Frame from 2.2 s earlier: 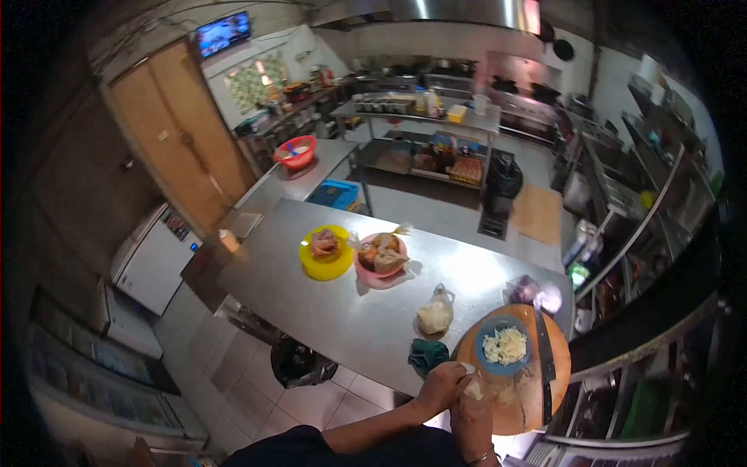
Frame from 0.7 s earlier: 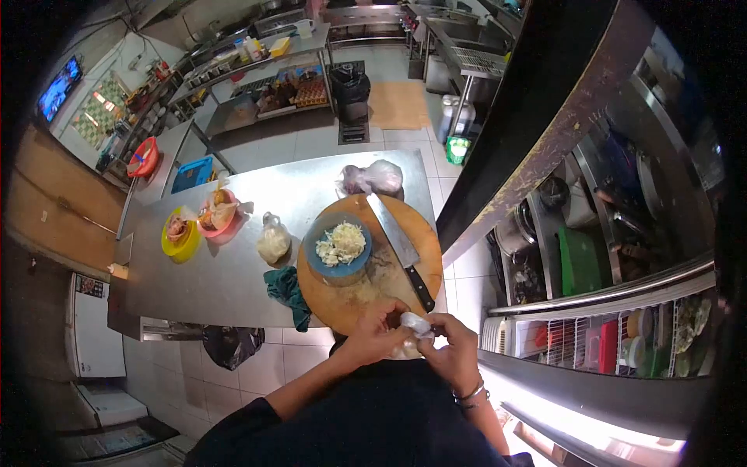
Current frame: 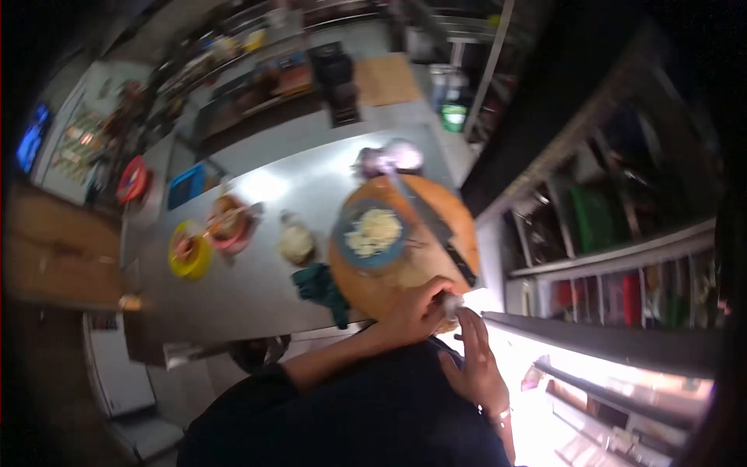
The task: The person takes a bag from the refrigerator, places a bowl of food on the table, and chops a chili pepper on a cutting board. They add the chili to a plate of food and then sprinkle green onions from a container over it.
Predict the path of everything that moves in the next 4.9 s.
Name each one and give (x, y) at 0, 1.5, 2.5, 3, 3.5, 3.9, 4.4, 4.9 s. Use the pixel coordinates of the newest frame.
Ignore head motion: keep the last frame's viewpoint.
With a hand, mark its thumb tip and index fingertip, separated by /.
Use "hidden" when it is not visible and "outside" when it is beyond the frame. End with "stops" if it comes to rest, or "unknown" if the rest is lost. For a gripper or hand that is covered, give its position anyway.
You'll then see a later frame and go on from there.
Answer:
small plastic bag with pale vegetable: (449, 307) hidden (533, 323) (541, 315) (552, 313) hidden hidden hidden
larger knotted plastic bag of cabbage: (296, 242) (305, 202) (547, 331) (567, 321) (583, 312) stops
glass refrigerator door: (607, 304) outside (557, 458) stops
left hand: (442, 308)/(447, 291) (300, 219)/(297, 195) (538, 314)/(538, 311) (542, 310)/(541, 306) (556, 309)/(551, 303) (530, 340)/(524, 333) (440, 394)/(433, 393) (404, 391)/(404, 387)
right hand: (445, 347)/(458, 312) outside (546, 331)/(560, 331) (597, 308)/(596, 309) (558, 307)/(553, 301) (583, 314)/(588, 314) (571, 313)/(586, 316) (436, 366)/(450, 365)

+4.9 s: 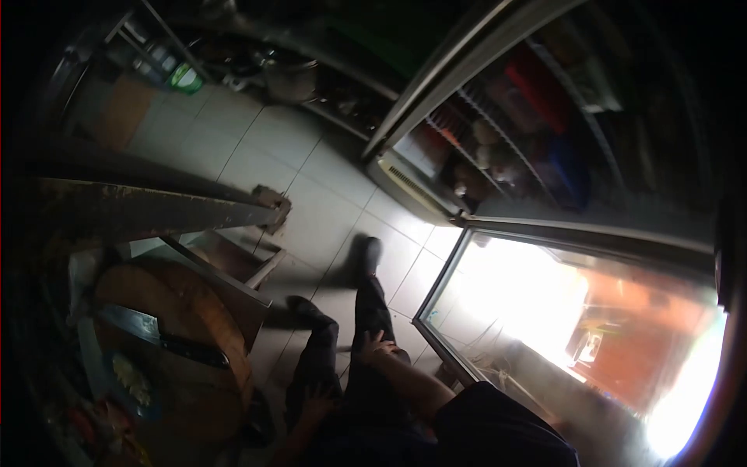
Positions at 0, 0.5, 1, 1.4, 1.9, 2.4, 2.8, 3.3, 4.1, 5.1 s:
left hand: (343, 406)/(343, 396) (310, 378)/(323, 367) (270, 429)/(325, 370) outside/(476, 387) (600, 435)/(663, 361) (524, 338)/(529, 290) (491, 360)/(494, 317) (420, 349)/(418, 309) (437, 364)/(432, 318) (417, 358)/(403, 312)
right hand: (352, 351)/(369, 329) (345, 373)/(340, 355) (308, 443)/(300, 411) outside/(547, 398) (666, 308)/(647, 238) (714, 226)/(701, 221) (713, 208)/(701, 206) (708, 211)/(699, 207) unknown

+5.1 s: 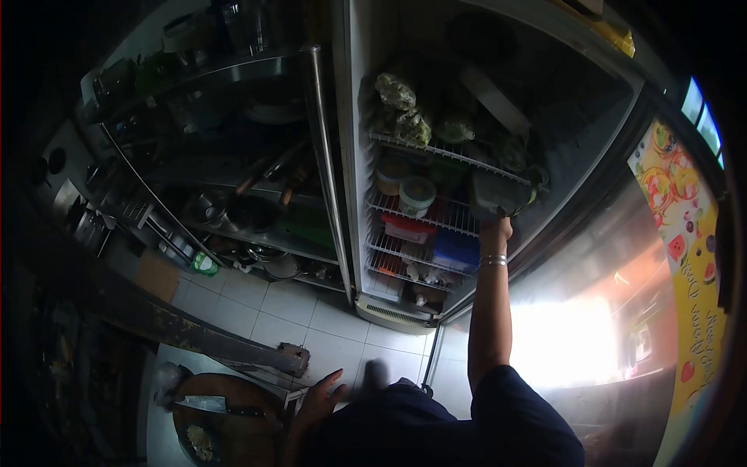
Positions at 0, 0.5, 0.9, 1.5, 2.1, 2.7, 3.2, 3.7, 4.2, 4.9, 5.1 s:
white bowl of garlic and shallots: (495, 102) (403, 231) (272, 403) outside stops
large black-handled kitchen knife: (218, 405) (218, 405) (218, 405) (218, 405) (199, 396) (233, 381) (267, 388) (266, 426) (269, 438) (278, 436) (278, 437)
left hand: (345, 385)/(340, 369) (342, 412)/(354, 396) outside/(316, 464) outside outside outside outside outside stops
right hand: (492, 205)/(496, 200) (492, 119)/(495, 104) (468, 158)/(472, 141) outside (194, 460)/(182, 451) (239, 436)/(224, 423) (263, 445)/(264, 434) (252, 464)/(245, 457) (251, 466)/(251, 460) (268, 457)/(264, 449) (266, 459)/(262, 451)

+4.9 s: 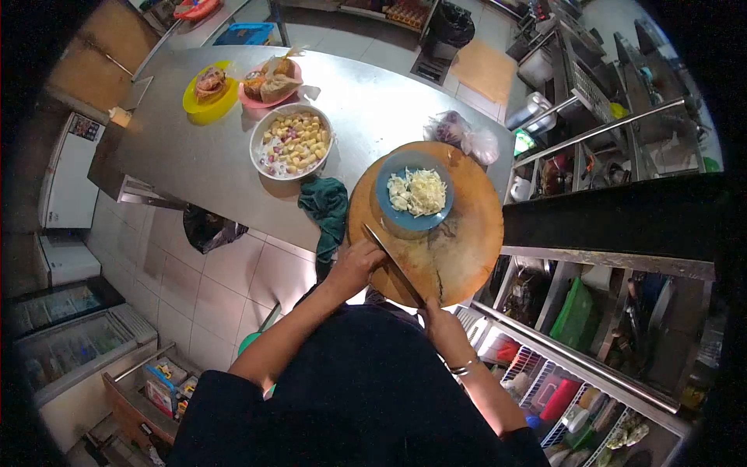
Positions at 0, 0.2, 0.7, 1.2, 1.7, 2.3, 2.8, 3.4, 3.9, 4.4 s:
left hand: (379, 260)/(386, 255) (377, 260)/(382, 255) (378, 261)/(383, 254) (375, 263)/(381, 254) (373, 264)/(381, 253) (294, 185)/(292, 183) (277, 141)/(281, 136) (276, 144)/(275, 142) (378, 262)/(380, 254) (385, 260)/(387, 256)
right hand: (421, 311)/(431, 305) (424, 313)/(433, 307) (419, 311)/(430, 304) (413, 309)/(421, 303) (413, 304)/(422, 301) (407, 300)/(414, 297) (404, 303)/(412, 300) (408, 301)/(416, 300) (417, 302)/(426, 301) (422, 311)/(431, 306)

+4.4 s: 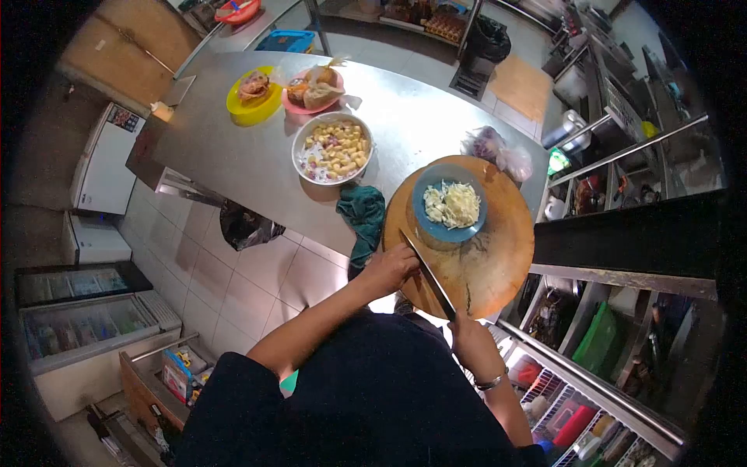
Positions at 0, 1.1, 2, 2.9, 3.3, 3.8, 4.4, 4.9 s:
large black-handled kitchen knife: (430, 278) (421, 271) (415, 270) (424, 274) (419, 270) (417, 272) (417, 277) (427, 278)
left hand: (416, 269)/(419, 265) (410, 269)/(417, 265) (317, 156)/(316, 155) (347, 156)/(353, 147) (355, 164)/(362, 156) (336, 141)/(336, 136) (392, 276)/(394, 269) (404, 275)/(415, 268)
right hand: (448, 321)/(457, 317) (438, 316)/(445, 314) (436, 312)/(443, 311) (434, 312)/(443, 316) (437, 312)/(446, 313) (440, 310)/(448, 311) (444, 315)/(451, 314) (448, 319)/(456, 317)

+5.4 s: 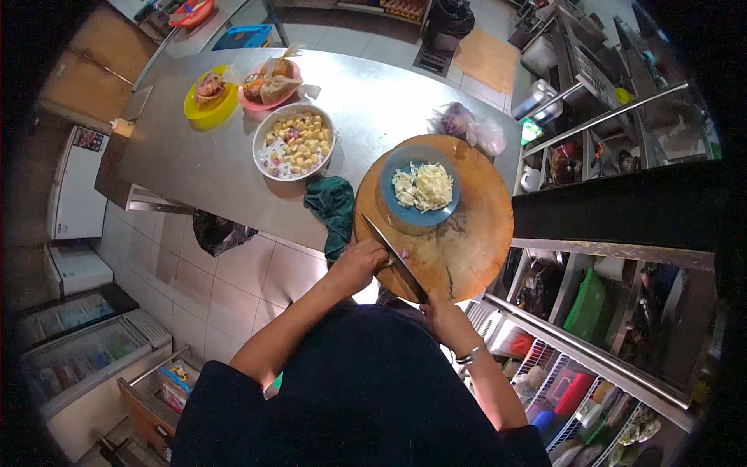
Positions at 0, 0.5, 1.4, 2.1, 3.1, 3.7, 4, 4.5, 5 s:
large black-handled kitchen knife: (397, 262) (394, 260) (393, 261) (388, 256) (397, 255) (380, 270) (387, 271) (396, 273) (406, 300)
left hand: (384, 261)/(390, 257) (386, 262)/(398, 252) (383, 262)/(387, 256) (379, 264)/(383, 259) (353, 276)/(356, 268) (194, 201)/(194, 202) (360, 277)/(365, 270) (377, 314)/(404, 291) (380, 300)/(408, 282)
right hand: (425, 305)/(434, 300) (423, 305)/(430, 300) (419, 305)/(426, 300) (415, 302)/(422, 297) (419, 293)/(427, 288) (412, 307)/(415, 290) (403, 314)/(416, 296) (403, 321)/(419, 307) (409, 343)/(425, 331)

